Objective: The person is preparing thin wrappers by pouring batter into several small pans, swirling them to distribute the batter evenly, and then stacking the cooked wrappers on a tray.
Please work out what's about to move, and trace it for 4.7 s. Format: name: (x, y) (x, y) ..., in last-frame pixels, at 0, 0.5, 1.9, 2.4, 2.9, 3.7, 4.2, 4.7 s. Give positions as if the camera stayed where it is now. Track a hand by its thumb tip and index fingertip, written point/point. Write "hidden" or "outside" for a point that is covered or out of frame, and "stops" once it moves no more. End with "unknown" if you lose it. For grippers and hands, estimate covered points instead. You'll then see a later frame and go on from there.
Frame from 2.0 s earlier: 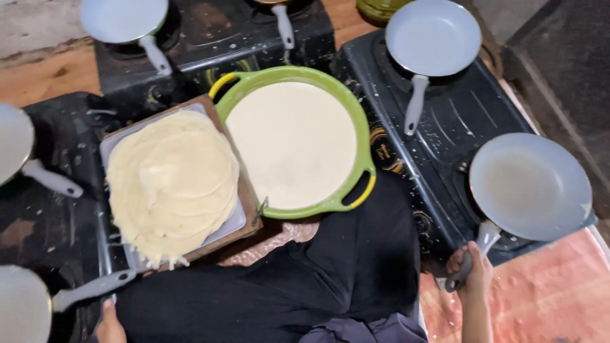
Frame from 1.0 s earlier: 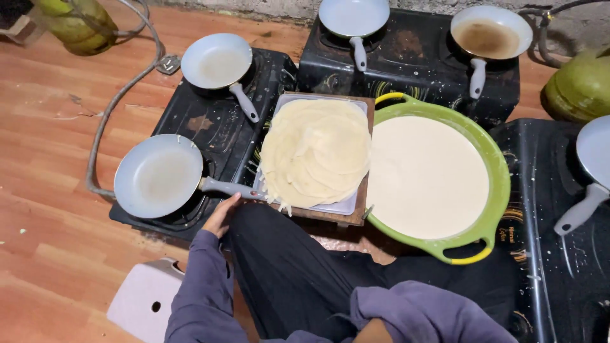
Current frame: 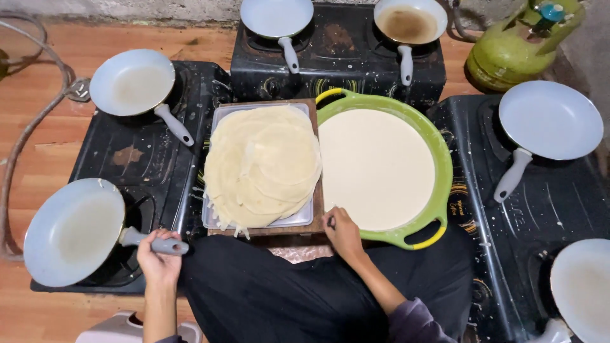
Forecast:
grey frying pan: (75, 232) (84, 176) (331, 143) (343, 147) (341, 146) (392, 167) (392, 154) (388, 139)
long-handled metal ladle: (332, 220) (393, 213) (411, 213) (412, 214) (426, 221) (441, 178) (446, 167) (404, 192)
left hand: (154, 233)/(157, 232) (175, 238)/(173, 237) (335, 238)/(333, 236) (333, 239)/(330, 234) (332, 238)/(329, 234) (385, 262)/(386, 258) (391, 273)/(387, 268) (386, 268)/(383, 265)
right hand: (327, 224)/(330, 220) (403, 233)/(396, 235) (443, 244)/(441, 249) (451, 237)/(445, 246) (471, 234)/(462, 239) (489, 241)/(487, 248) (493, 273)/(488, 279) (499, 311)/(472, 296)

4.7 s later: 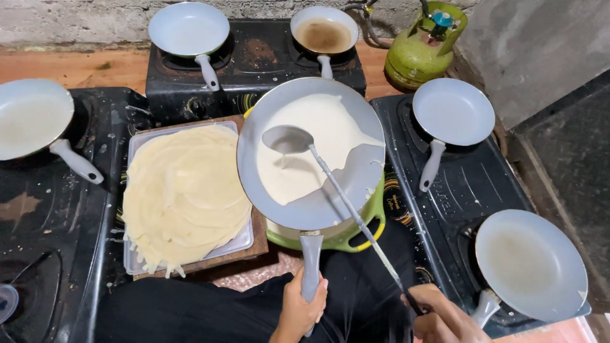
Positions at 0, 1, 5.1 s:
grey frying pan: (311, 154) (275, 171) outside
long-handled metal ladle: (343, 200) (339, 227) hidden
left hand: (326, 286)/(323, 283) (277, 267)/(278, 263) outside
right hand: (429, 310)/(405, 300) (399, 314)/(385, 307) unknown

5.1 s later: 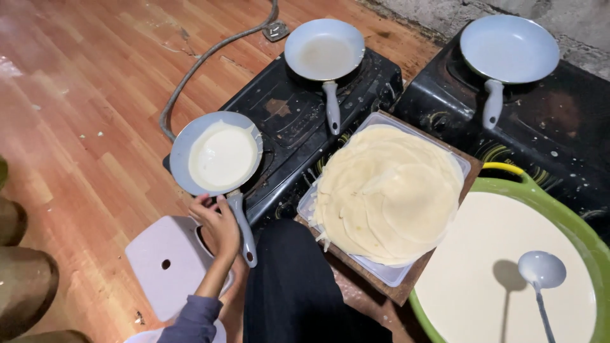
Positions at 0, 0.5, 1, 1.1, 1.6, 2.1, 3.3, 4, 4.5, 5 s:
grey frying pan: (325, 50) (325, 50) (365, 71) (389, 86) (540, 246) (539, 321) (557, 336) outside (560, 301) (535, 304)
left hand: (230, 193)/(219, 194) (326, 95)/(322, 107) (351, 164)/(347, 163) (359, 197)/(356, 194) (389, 309)/(388, 300) outside outside outside outside outside

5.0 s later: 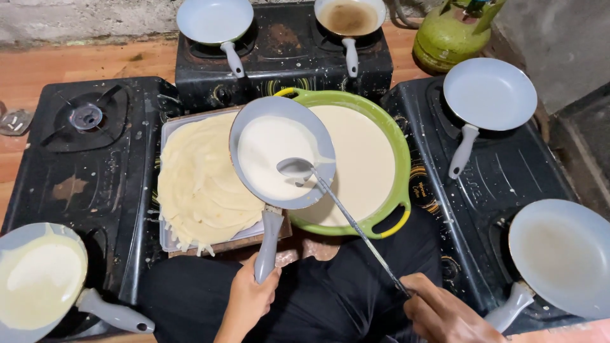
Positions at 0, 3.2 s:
grey frying pan: (282, 153) (58, 90)
left hand: (277, 272)/(276, 265) (109, 135)/(105, 143)

